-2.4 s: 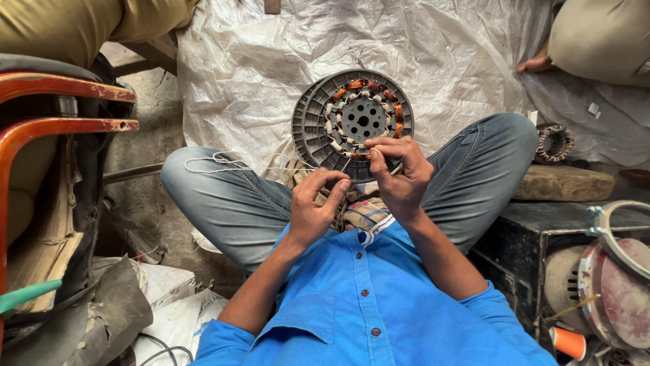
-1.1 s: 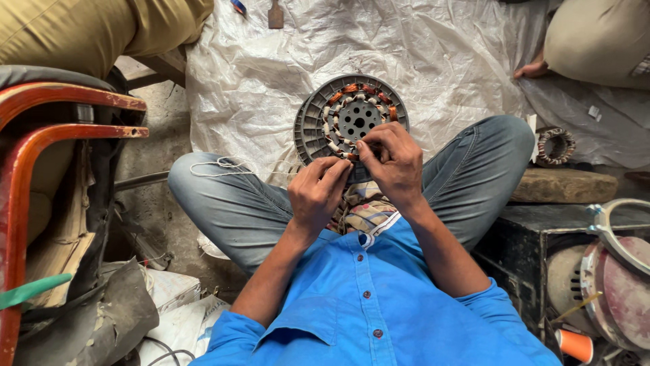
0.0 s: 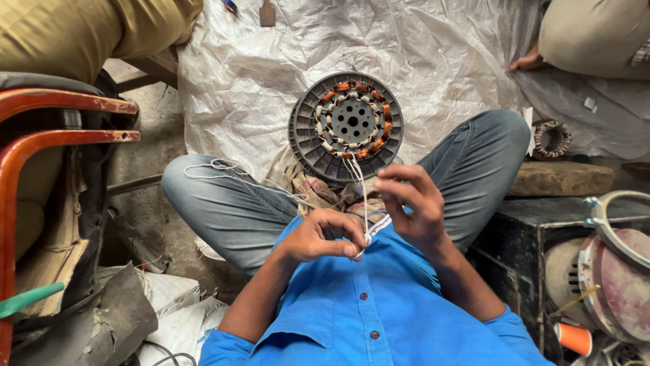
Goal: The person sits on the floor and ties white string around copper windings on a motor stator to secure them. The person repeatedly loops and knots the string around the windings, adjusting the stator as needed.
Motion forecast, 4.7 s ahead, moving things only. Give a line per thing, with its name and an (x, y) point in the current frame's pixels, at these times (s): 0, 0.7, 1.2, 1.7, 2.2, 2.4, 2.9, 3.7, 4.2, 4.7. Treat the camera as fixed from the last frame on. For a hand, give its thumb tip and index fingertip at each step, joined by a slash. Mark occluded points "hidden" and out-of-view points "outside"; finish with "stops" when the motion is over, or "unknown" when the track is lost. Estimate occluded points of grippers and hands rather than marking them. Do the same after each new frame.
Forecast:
white string: (362, 188) (358, 196) (358, 194) (337, 193) (391, 163) (393, 164) (383, 165) (376, 159) (352, 238) (360, 258)
left hand: (354, 252)/(360, 246) (330, 249)/(338, 247) (335, 251)/(343, 249) (303, 255)/(314, 243) (335, 199)/(337, 177) (341, 200)/(343, 177) (340, 200)/(344, 176) (343, 197)/(345, 178) (336, 190)/(338, 172) (325, 197)/(329, 177)
right hand: (378, 195)/(378, 187) (371, 202)/(362, 199) (363, 200)/(355, 198) (372, 205)/(363, 192) (568, 163)/(572, 154) (450, 165)/(473, 135) (399, 169)/(408, 169) (373, 174)/(386, 153) (381, 322)/(383, 305) (347, 183)/(353, 179)

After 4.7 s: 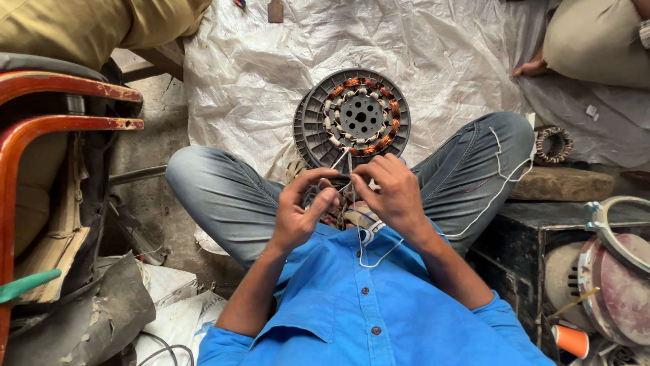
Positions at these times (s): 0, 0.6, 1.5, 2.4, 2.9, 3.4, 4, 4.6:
white string: (364, 254) (383, 262) (362, 248) (352, 252) (364, 247) (368, 243) (361, 242) (361, 242)
left hand: (331, 192)/(335, 173) (317, 229)/(326, 193) (327, 243)/(334, 200) (338, 205)/(340, 182) (321, 187)/(336, 171) (346, 105)/(353, 90) (345, 156)/(344, 143) (345, 155)/(347, 142)
right hand: (353, 179)/(359, 175) (365, 209)/(369, 197) (400, 315)/(400, 311) (372, 283)/(370, 272) (347, 187)/(342, 170) (357, 173)/(357, 168) (353, 129)/(357, 128) (365, 143)/(377, 142)

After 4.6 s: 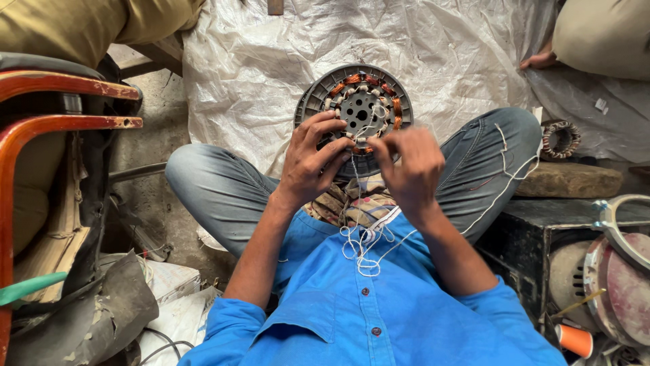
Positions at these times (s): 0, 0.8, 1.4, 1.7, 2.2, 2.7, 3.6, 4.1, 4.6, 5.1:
left hand: (346, 155)/(349, 142) (348, 153)/(351, 141) (343, 155)/(346, 145) (290, 140)/(286, 134) (225, 170)/(225, 163) (225, 180)/(224, 172) (270, 176)/(267, 168) (345, 159)/(348, 144) (342, 157)/(348, 145) (359, 213)/(366, 199)
right hand: (367, 143)/(379, 142) (353, 179)/(368, 163) (338, 229)/(332, 224) (344, 216)/(348, 210) (340, 213)/(341, 208) (336, 214)/(337, 207) (342, 230)/(344, 223) (364, 216)/(364, 213) (375, 216)/(373, 217) (410, 230)/(409, 233)

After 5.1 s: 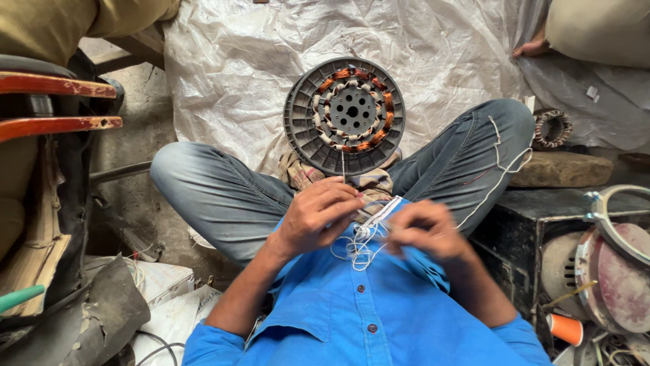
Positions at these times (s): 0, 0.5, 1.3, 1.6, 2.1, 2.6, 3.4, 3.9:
white string: (361, 246) (371, 242) (400, 243) (316, 153) (345, 192) (337, 153) (322, 145) (311, 155)
left hand: (352, 214)/(359, 201) (356, 230)/(349, 189) (355, 230)/(356, 194) (171, 161)/(189, 156) (335, 200)/(331, 189) (317, 193)/(303, 156) (345, 202)/(343, 187) (287, 172)/(265, 144)
right hand: (404, 231)/(403, 234) (374, 217)/(376, 209) (354, 216)/(354, 207) (431, 146)/(433, 139) (361, 196)/(359, 186) (362, 177)/(359, 167) (347, 199)/(347, 186) (372, 195)/(378, 186)

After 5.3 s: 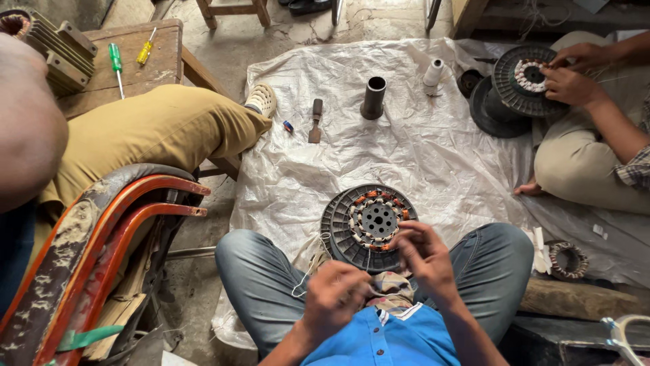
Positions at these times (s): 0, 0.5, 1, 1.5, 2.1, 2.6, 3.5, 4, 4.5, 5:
white string: (317, 252) (319, 258) (319, 242) (318, 251) (315, 253) (315, 253) (363, 279) (357, 277) (416, 260) (383, 256)
left hand: (368, 289)/(365, 278) (373, 275)/(374, 262) (356, 272)/(359, 270) (371, 265)/(359, 253) (362, 258)/(358, 255) (361, 257)/(356, 247) (376, 292)/(377, 280) (388, 357)/(389, 350) (342, 265)/(357, 273) (362, 280)/(371, 283)
right hand: (402, 244)/(399, 229) (380, 273)/(376, 262) (378, 268)/(381, 257) (393, 243)/(393, 238) (388, 241)/(387, 237) (385, 239)/(386, 236) (353, 359)/(338, 337) (395, 302)/(378, 293) (607, 252)/(589, 247) (403, 277)/(403, 271)

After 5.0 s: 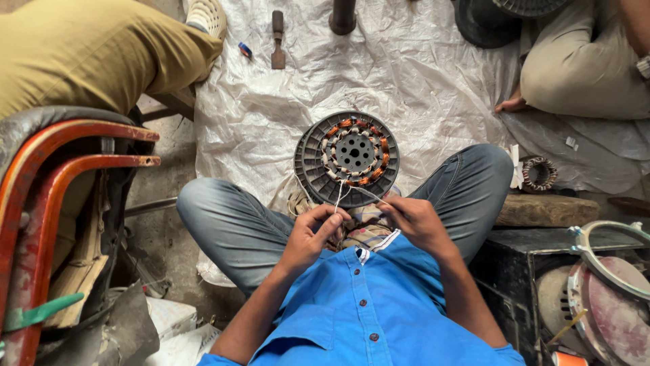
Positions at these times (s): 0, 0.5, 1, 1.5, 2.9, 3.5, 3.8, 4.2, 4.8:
white string: (361, 190) (383, 211) (351, 212) (341, 196) (363, 258) (370, 264) stops
left hand: (339, 217)/(349, 219) (336, 216)/(342, 214) (333, 219)/(344, 214) (332, 223)/(343, 218) (317, 246)/(339, 230) (316, 228)/(340, 216) (311, 196)/(329, 193) (321, 193)/(337, 193) (333, 216)/(340, 209)
right hand: (382, 209)/(382, 203) (452, 234)/(455, 214) (361, 233)/(358, 227) (350, 208)/(356, 199) (347, 226)/(348, 220) (346, 235)/(336, 216) (346, 232)/(335, 221) (345, 226)/(340, 218) (345, 220)/(348, 213)

